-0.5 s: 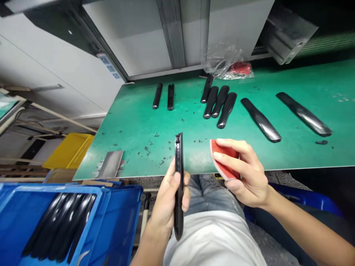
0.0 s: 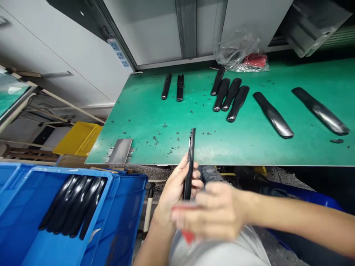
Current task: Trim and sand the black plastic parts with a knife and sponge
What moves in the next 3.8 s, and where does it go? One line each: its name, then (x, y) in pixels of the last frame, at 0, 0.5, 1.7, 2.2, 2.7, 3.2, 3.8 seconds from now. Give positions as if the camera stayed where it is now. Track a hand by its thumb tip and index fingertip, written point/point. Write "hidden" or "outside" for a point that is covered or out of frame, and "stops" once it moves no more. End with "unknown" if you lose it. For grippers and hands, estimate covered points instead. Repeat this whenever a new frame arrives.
red and white sanding sponge: (186, 223) (211, 135) (227, 126) (232, 123) (239, 121) (242, 120) (237, 125)
narrow black plastic part: (189, 170) (140, 192) (136, 107) (165, 84) (166, 82) (162, 85) (162, 85)
narrow black plastic part: (217, 81) (217, 81) (217, 81) (217, 81) (217, 81) (218, 80) (111, 133)
left hand: (197, 160)/(195, 154) (124, 194)/(144, 170) (144, 94)/(150, 104) (181, 79)/(176, 76) (183, 77)/(176, 73) (220, 74)/(214, 72) (115, 134)/(113, 122)
right hand: (196, 216)/(184, 209) (218, 141)/(207, 136) (229, 136)/(223, 125) (235, 131)/(229, 121) (243, 128)/(235, 121) (245, 128)/(237, 120) (241, 135)/(235, 124)

